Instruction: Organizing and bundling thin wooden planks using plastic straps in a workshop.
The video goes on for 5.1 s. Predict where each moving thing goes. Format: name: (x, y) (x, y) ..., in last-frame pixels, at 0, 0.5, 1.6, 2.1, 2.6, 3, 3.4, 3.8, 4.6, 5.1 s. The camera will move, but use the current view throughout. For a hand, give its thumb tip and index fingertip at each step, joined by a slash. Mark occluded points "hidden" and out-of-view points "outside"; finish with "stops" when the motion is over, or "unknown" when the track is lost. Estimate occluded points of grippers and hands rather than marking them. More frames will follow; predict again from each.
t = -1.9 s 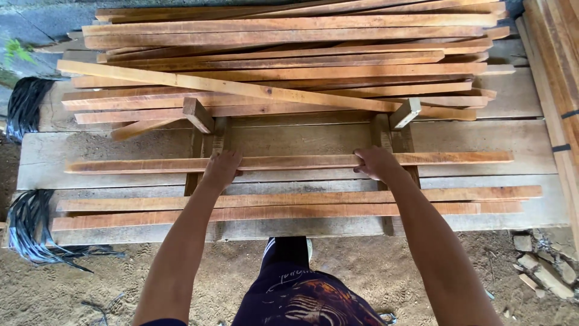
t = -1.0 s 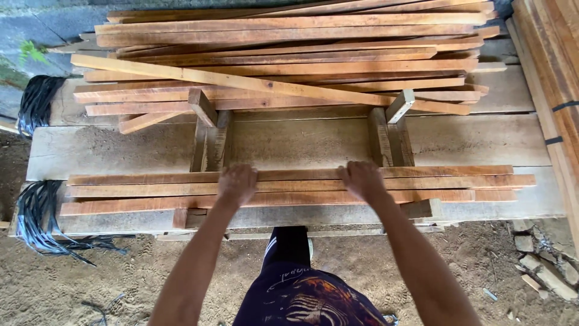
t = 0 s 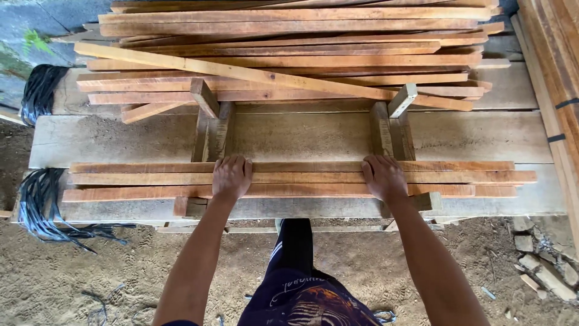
thin wooden plank: (293, 167) (289, 169) (280, 168) (280, 166) (284, 167) (280, 167) (265, 176) (256, 171) (250, 174) (255, 171)
bundle of thin wooden planks: (295, 182) (290, 184) (285, 182) (283, 181) (288, 181) (285, 182) (271, 189) (265, 185) (261, 187) (265, 184)
left hand: (247, 163)/(243, 167) (248, 162)/(244, 168) (144, 165)/(140, 167) (141, 161)/(139, 166) (142, 162)/(141, 167) (143, 160)/(141, 166) (144, 171)/(143, 157) (138, 177)/(141, 159) (86, 159)/(100, 145) (128, 175)/(125, 159)
right hand: (365, 164)/(367, 165) (348, 168)/(358, 168) (269, 170)/(276, 165) (270, 171)/(279, 165) (271, 170)/(280, 165) (255, 171)/(266, 158) (164, 177)/(195, 164) (143, 180)/(163, 160) (145, 179)/(163, 162) (148, 178)/(166, 164)

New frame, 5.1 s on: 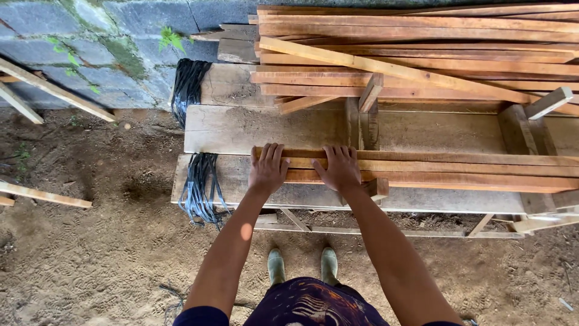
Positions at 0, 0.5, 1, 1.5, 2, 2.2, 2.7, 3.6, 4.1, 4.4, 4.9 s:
thin wooden plank: (436, 157) (436, 158) (434, 160) (437, 160) (433, 160) (431, 161) (445, 167) stops
bundle of thin wooden planks: (436, 170) (436, 171) (435, 173) (437, 173) (432, 174) (431, 175) (443, 181) stops
black plastic strap: hidden hidden hidden (213, 174) (234, 163) (308, 156) (339, 172) (379, 167) (397, 165) (454, 153) (471, 159)
left hand: (287, 161)/(282, 147) (229, 171)/(225, 170) (216, 183)/(222, 188) (211, 178)/(221, 180) (249, 175)/(255, 179) (290, 183)/(293, 186) (343, 185)/(340, 181) (323, 148)/(329, 154) (347, 147)/(351, 153) (398, 151)/(397, 156) (417, 173)/(414, 173)
right hand: (313, 163)/(325, 152) (314, 163)/(325, 152) (313, 163)/(323, 151) (312, 163)/(324, 150) (309, 163)/(320, 149) (311, 165)/(319, 148) (338, 159)/(330, 160) (440, 188)/(433, 184) (469, 184)/(467, 180) (464, 169)/(467, 147) (427, 142)/(421, 138)

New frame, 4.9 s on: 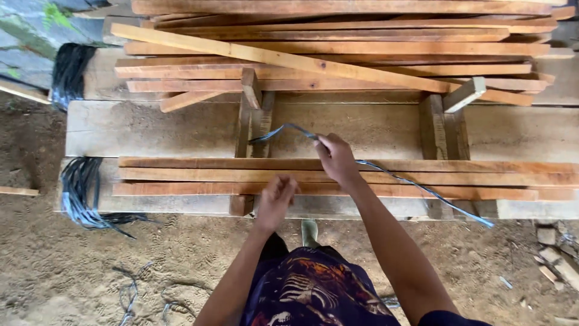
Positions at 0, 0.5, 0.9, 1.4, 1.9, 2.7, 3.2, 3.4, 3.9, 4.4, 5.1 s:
black plastic strap: (360, 162) (346, 159) (342, 161) (348, 162) (293, 158) (295, 192) (282, 199) (284, 175) (292, 152) (288, 161) (291, 171)
left hand: (295, 180)/(296, 179) (295, 213)/(298, 208) (311, 198)/(305, 199) (309, 198)/(304, 192) (294, 217)/(299, 213) (278, 224)/(286, 216) (272, 217)/(281, 208) (276, 180)/(286, 169) (290, 158)/(286, 149) (288, 159)/(289, 154) (280, 157)/(287, 168)
right hand: (314, 143)/(310, 138) (306, 153)/(307, 148) (305, 155)/(304, 162) (305, 162)/(312, 158) (286, 161)/(289, 161) (299, 198)/(287, 194) (286, 177)/(280, 172) (291, 163)/(287, 158) (305, 156)/(296, 156) (295, 160)/(294, 157) (291, 157)/(291, 157)

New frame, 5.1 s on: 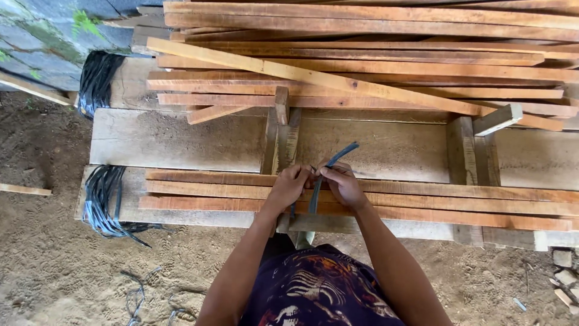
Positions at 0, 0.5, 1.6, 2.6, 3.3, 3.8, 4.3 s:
black plastic strap: (318, 181) (308, 177) (307, 167) (308, 175) (310, 179) (302, 179) (316, 189)
left hand: (306, 167)/(311, 178) (309, 175)/(318, 188) (299, 159)/(305, 159) (289, 176)/(290, 182) (285, 175)/(291, 180) (294, 165)/(300, 172) (311, 176)/(305, 184)
right hand: (319, 168)/(319, 168) (312, 166)/(312, 171) (332, 162)/(329, 159) (327, 155)/(329, 158) (314, 166)/(323, 171) (309, 148)/(304, 159) (326, 156)/(326, 157)

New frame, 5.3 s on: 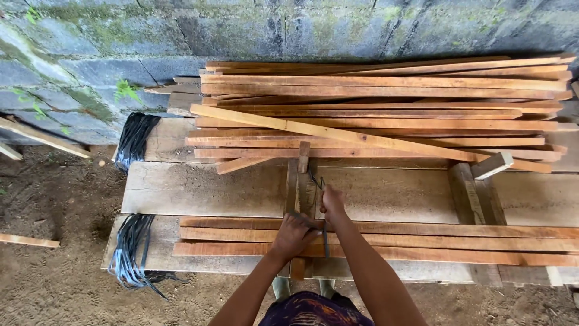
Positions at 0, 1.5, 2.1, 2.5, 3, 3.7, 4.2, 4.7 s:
black plastic strap: (324, 228) (321, 228) (320, 223) (319, 222) (319, 225) (318, 232) (312, 225) (314, 228)
left hand: (322, 235)/(314, 229) (320, 227)/(321, 217) (307, 200)/(314, 207) (311, 200)/(315, 214) (312, 206)/(302, 222) (309, 207)/(308, 224) (309, 229)/(310, 223) (310, 217)/(312, 218)
right hand: (327, 189)/(322, 195) (325, 187)/(321, 195) (324, 187)/(321, 194) (325, 186)/(321, 192) (317, 188)/(318, 196) (323, 213)/(322, 207) (318, 203)/(315, 205) (329, 191)/(327, 199)

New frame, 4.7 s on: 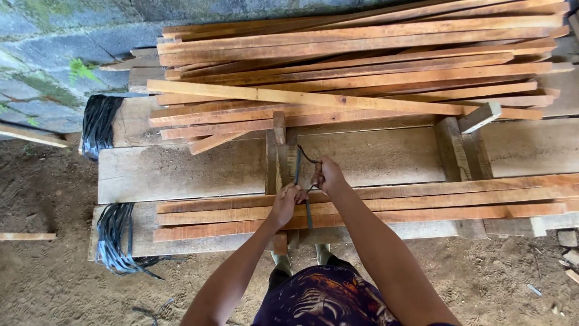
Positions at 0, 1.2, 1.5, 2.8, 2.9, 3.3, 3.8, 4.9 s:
black plastic strap: (307, 196) (307, 200) (307, 203) (310, 211) (311, 212) (311, 199) (312, 201) (307, 202)
left hand: (301, 185)/(304, 186) (298, 180)/(296, 194) (299, 187)/(294, 204) (302, 189)/(297, 207) (301, 188)/(298, 205) (303, 177)/(304, 191) (289, 180)/(292, 186) (303, 204)/(300, 208)
right hand: (318, 157)/(317, 165) (317, 153)/(323, 163) (310, 170)/(311, 166) (308, 181)/(312, 187) (310, 181)/(314, 185) (326, 171)/(324, 183) (320, 204)/(314, 195) (314, 210)/(307, 203)

